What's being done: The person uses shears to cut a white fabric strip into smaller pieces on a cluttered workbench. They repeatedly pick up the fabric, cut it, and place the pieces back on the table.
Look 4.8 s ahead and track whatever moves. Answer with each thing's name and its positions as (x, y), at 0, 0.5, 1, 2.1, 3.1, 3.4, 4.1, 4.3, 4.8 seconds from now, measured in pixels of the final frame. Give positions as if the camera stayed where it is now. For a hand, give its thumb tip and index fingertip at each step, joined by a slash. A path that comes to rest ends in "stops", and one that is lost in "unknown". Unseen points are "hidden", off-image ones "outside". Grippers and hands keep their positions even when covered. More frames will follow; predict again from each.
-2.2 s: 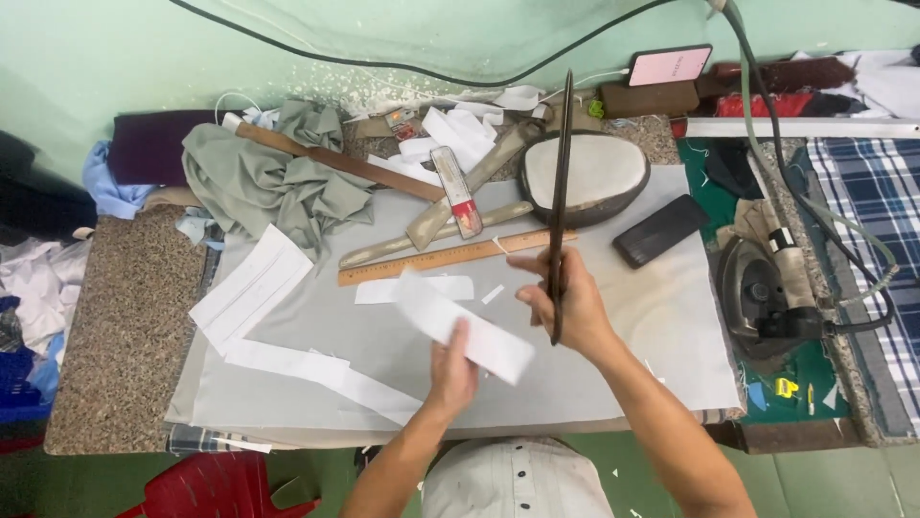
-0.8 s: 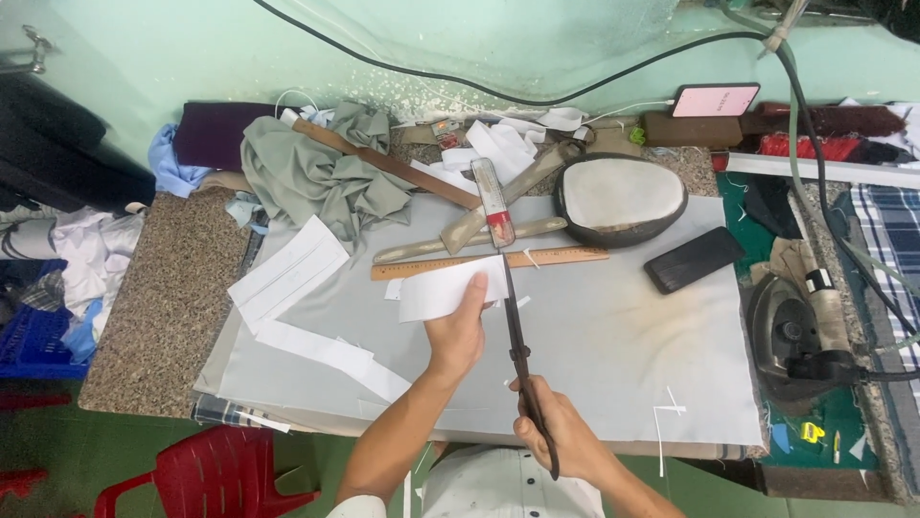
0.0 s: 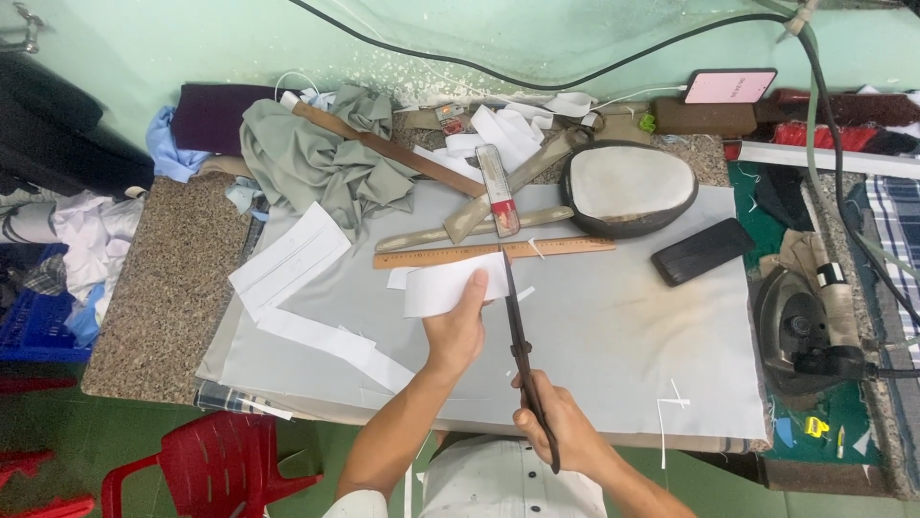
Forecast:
white fabric strip: (448, 286) (468, 306) (470, 311) (462, 313) (458, 300) (458, 297) (458, 288) (457, 284) (459, 279)
left hand: (480, 276)/(468, 265) (504, 299)/(506, 271) (506, 302)/(505, 279) (499, 307)/(496, 284) (499, 305)/(494, 294) (501, 306)/(497, 288) (499, 307)/(492, 301) (498, 305)/(486, 305) (497, 304)/(480, 307)
right hand: (519, 413)/(514, 392) (518, 413)/(514, 364) (515, 411)/(516, 376) (517, 411)/(521, 386) (524, 407)/(529, 385) stops

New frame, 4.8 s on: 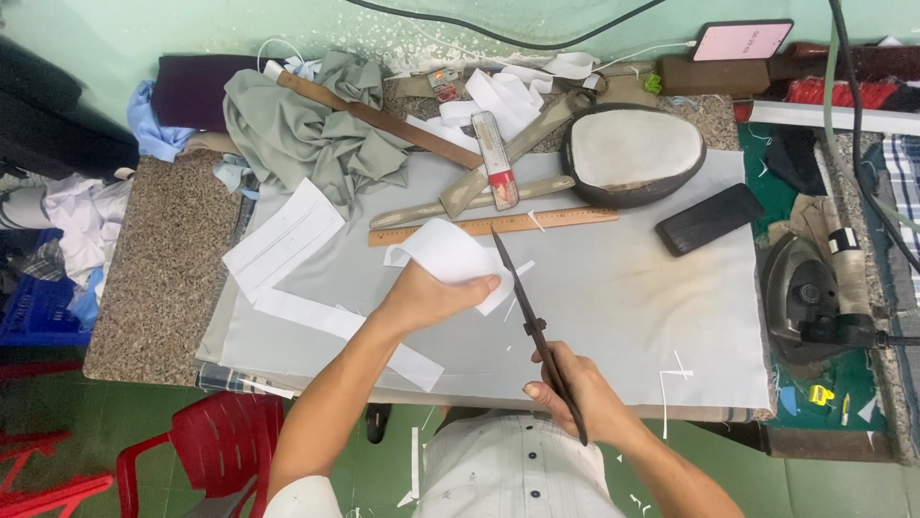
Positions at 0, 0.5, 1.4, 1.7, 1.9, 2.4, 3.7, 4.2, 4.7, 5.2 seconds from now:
large dark tailor's shears: (536, 329) (535, 331) (532, 333) (532, 333) (532, 332) (604, 251) (618, 244) (524, 327) stops
white fabric strip: (454, 255) (454, 252) (450, 248) (450, 248) (450, 247) (531, 326) (538, 336) (491, 292) stops
left hand: (494, 280)/(477, 283) (489, 281)/(478, 277) (483, 282)/(472, 274) (483, 282)/(471, 271) (482, 281)/(471, 271) (528, 406)/(533, 383) (536, 320)/(534, 330) (487, 263)/(484, 289) (482, 255)/(473, 291) (486, 259)/(474, 296)
right hand: (529, 387)/(534, 363) (528, 386)/(534, 366) (528, 386)/(534, 369) (527, 386)/(534, 370) (526, 385)/(534, 369) (550, 325)/(565, 306) (558, 313)/(569, 284) (529, 401)/(520, 371) (509, 387)/(515, 376) (511, 381)/(516, 362)

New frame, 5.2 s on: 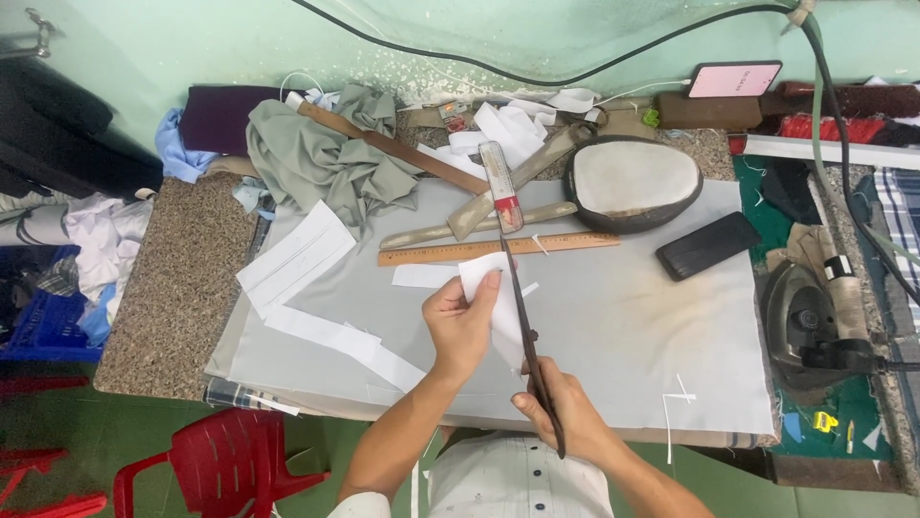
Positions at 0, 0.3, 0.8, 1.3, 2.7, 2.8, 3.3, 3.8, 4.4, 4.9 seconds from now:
left hand: (493, 276)/(482, 311) (493, 277)/(475, 317) (493, 281)/(482, 313) (506, 294)/(480, 330) (509, 293)/(482, 329) (509, 293)/(484, 329) (507, 293)/(477, 326) (507, 294)/(487, 323) (507, 295)/(472, 324) (507, 297)/(472, 323)

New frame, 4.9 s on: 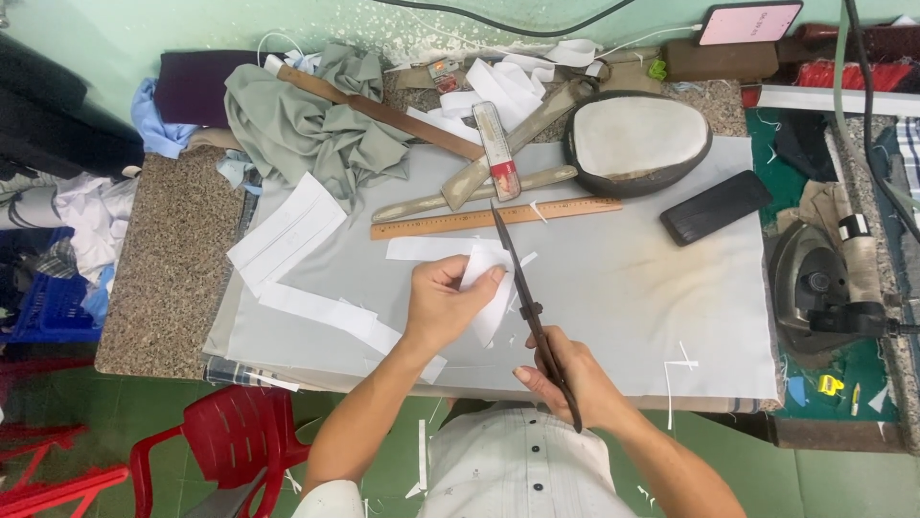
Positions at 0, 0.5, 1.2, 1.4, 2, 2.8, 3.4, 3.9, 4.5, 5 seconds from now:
large dark tailor's shears: (532, 315) (533, 318) (530, 318) (530, 319) (528, 323) (525, 326) (523, 324) (520, 323) (576, 272) (561, 272)
white fabric strip: (489, 292) (487, 293) (473, 291) (472, 291) (459, 294) (445, 292) (441, 289) (436, 284) (428, 233) (419, 231)
left hand: (500, 271)/(463, 299) (499, 270)/(442, 288) (494, 271)/(434, 280) (493, 272)/(432, 279) (488, 275)/(425, 268) (480, 277)/(424, 268) (476, 276)/(424, 267) (472, 273)/(423, 267) (411, 242)/(417, 254) (418, 344)/(416, 328)
right hand: (519, 371)/(528, 351) (521, 371)/(531, 355) (521, 371)/(530, 356) (522, 372)/(531, 357) (520, 375)/(530, 361) (518, 377)/(529, 365) (517, 375)/(529, 364) (515, 371)/(531, 367) (553, 318)/(568, 313) (540, 318)/(555, 310)

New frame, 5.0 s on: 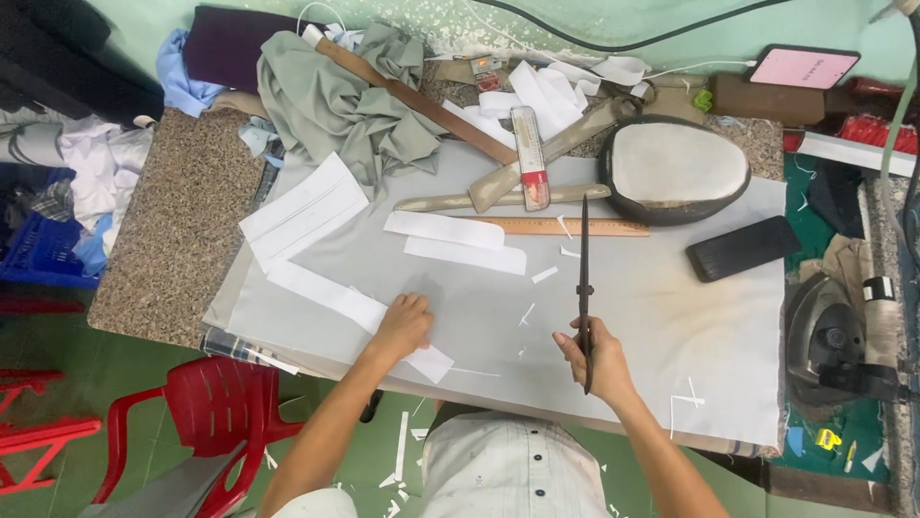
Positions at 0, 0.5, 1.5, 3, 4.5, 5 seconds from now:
large dark tailor's shears: (584, 294) (584, 295) (664, 256) (547, 348) stops
white fabric strip: (404, 342) (433, 321) (611, 433) (591, 414) (598, 415) (619, 435)
left hand: (424, 343)/(424, 327) (454, 306)/(451, 304) (518, 305)/(546, 335) (511, 263)/(503, 250) stops
right hand: (558, 337)/(572, 330) (549, 341)/(568, 329) (605, 330)/(625, 302) (532, 406)/(531, 378) (533, 406)/(530, 387) (531, 404)/(530, 389)

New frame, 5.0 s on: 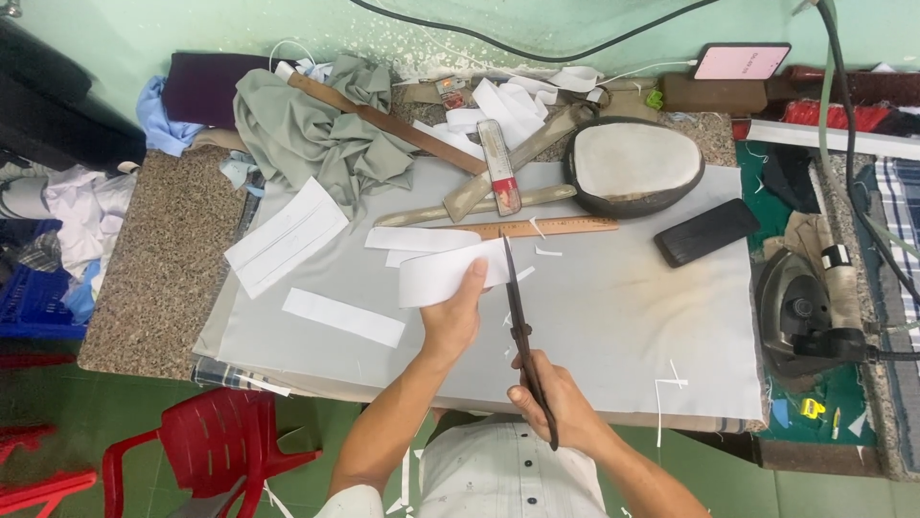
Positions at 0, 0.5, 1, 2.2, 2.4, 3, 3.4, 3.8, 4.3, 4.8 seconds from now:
white fabric strip: (447, 275) (456, 290) (461, 296) (461, 297) (459, 298) (456, 292) (453, 289) (452, 285) (450, 278) (449, 271)
left hand: (479, 264)/(469, 250) (494, 279)/(504, 262) (499, 285)/(496, 262) (497, 287)/(497, 266) (496, 287)/(496, 265) (493, 286)/(489, 266) (492, 285)/(487, 272) (492, 284)/(486, 273) (492, 283)/(486, 277) (490, 282)/(482, 267)
right hand: (510, 390)/(511, 379) (508, 399)/(505, 350) (507, 387)/(514, 359) (505, 384)/(515, 364) (506, 384)/(516, 365) (511, 382)/(520, 366) stops

